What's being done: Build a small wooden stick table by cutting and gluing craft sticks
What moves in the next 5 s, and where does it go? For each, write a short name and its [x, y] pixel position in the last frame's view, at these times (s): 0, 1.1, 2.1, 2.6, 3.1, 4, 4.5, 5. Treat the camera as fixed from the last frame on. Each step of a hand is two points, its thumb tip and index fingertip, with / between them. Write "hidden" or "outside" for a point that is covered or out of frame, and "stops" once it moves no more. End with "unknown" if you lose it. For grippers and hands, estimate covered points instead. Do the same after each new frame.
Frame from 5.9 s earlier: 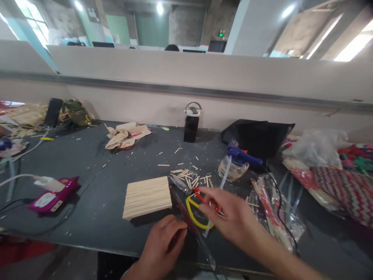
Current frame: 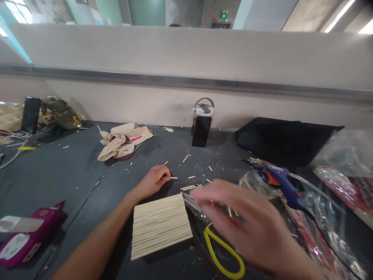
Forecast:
short wooden stick: [174, 178] [139, 199] [132, 202] [132, 203] [134, 201] [159, 182] [178, 196] [168, 189]
short wooden stick: hidden hidden [191, 183] [192, 180] [192, 179] [181, 197] [182, 200] [170, 191]
left hand: [170, 177]/[170, 180] [141, 197]/[144, 200] [136, 207]/[136, 209] [136, 209]/[136, 210] [137, 208]/[136, 208] [162, 193]/[163, 189] [180, 205]/[178, 207] [173, 198]/[172, 199]
right hand: [202, 194]/[192, 188] [176, 197]/[173, 203] [198, 177]/[195, 181] [200, 185]/[198, 189] [194, 189]/[196, 186] [194, 196]/[186, 197] [189, 201]/[177, 188] [177, 204]/[174, 175]

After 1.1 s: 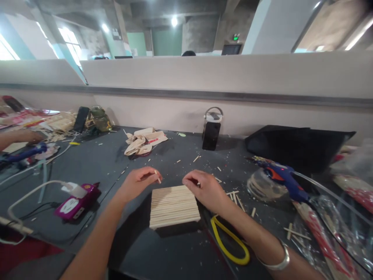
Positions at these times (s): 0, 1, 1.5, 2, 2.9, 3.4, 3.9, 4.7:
short wooden stick: [159, 179] [152, 182] [152, 183] [153, 182] [175, 165] [189, 177] [182, 170] [184, 174]
short wooden stick: hidden [200, 175] [201, 175] [202, 175] [192, 181] [192, 181] [183, 172] [185, 176]
left hand: [160, 176]/[161, 181] [155, 186]/[154, 189] [155, 188]/[154, 190] [155, 187]/[154, 189] [177, 172]/[177, 173] [191, 183]/[189, 187] [185, 176]/[185, 179] [186, 175]/[189, 179]
right hand: [187, 181]/[184, 185] [207, 170]/[204, 174] [209, 179]/[207, 184] [203, 184]/[205, 182] [202, 180]/[196, 181] [198, 182]/[189, 171] [188, 182]/[187, 161] [187, 184]/[182, 166]

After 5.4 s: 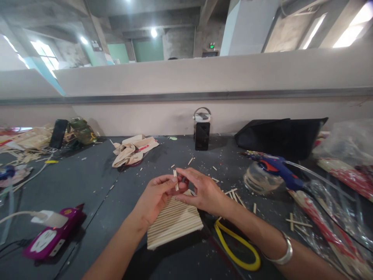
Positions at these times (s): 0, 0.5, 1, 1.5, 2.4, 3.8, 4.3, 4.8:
scissors with yellow and red handles: [224, 228] [224, 228] [224, 228] [223, 220] hidden outside outside outside
short wooden stick: [175, 178] [175, 177] [169, 171] [178, 180] outside [268, 268] [266, 267] [267, 270]
short wooden stick: [177, 180] [177, 181] [172, 175] [180, 183] outside [272, 270] [270, 269] [271, 273]
left hand: [180, 180]/[180, 181] [181, 179]/[184, 179] [176, 175]/[176, 174] [184, 184]/[187, 185] outside outside outside outside
right hand: [178, 196]/[175, 171] [182, 189]/[175, 174] [204, 196]/[199, 188] [242, 231]/[223, 202] outside outside outside outside

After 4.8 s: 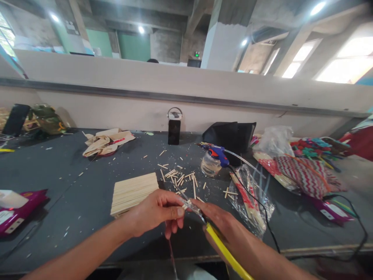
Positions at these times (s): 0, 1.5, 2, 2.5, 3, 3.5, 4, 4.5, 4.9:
scissors with yellow and red handles: [209, 228] [219, 210] [218, 202] [216, 197] stops
short wooden stick: [185, 205] [171, 184] [133, 162] [140, 171] [132, 167] [117, 174] [117, 175] [114, 176] [114, 176]
short wooden stick: [187, 206] [172, 184] [135, 163] [141, 171] [155, 167] stops
left hand: [191, 212]/[187, 219] [176, 187]/[177, 191] [139, 164]/[139, 164] [142, 173]/[143, 172] [134, 169]/[134, 170] [120, 175]/[120, 176] [120, 179]/[120, 178] [116, 180]/[117, 181] [117, 180]/[117, 180]
right hand: [204, 230]/[180, 211] [221, 210]/[217, 197] [218, 204]/[218, 198] [145, 171]/[141, 166] [158, 162]/[155, 164] [155, 166]/[152, 168] [154, 167]/[153, 168] stops

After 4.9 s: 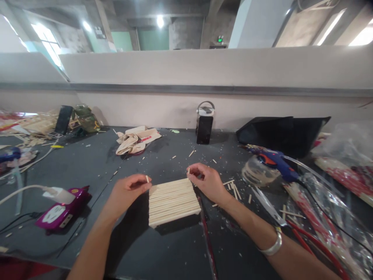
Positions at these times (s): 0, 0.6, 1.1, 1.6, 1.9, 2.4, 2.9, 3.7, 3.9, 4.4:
left hand: [151, 184]/[150, 183] [153, 185]/[151, 186] [152, 186]/[150, 186] [151, 187]/[151, 188] [152, 187]/[150, 190] stops

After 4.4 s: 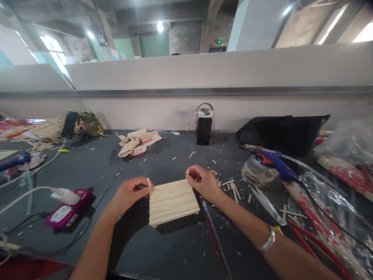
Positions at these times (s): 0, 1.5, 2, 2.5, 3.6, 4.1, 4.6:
short wooden stick: [149, 182] [210, 181] [204, 187] [196, 178] [196, 177] stops
short wooden stick: hidden hidden hidden hidden hidden [218, 172] [204, 178]
short wooden stick: hidden hidden hidden hidden hidden [225, 185] [210, 194]
left hand: [153, 188]/[150, 193] [216, 187]/[216, 196] [209, 192]/[210, 195] [200, 183]/[200, 180] [201, 183]/[201, 181] [200, 179]/[201, 179] [207, 179]/[205, 179]
right hand: [189, 177]/[187, 177] [232, 197]/[228, 197] [234, 200]/[234, 203] [213, 187]/[215, 191] [225, 192]/[226, 197] [219, 176]/[218, 181] [203, 181]/[203, 187]

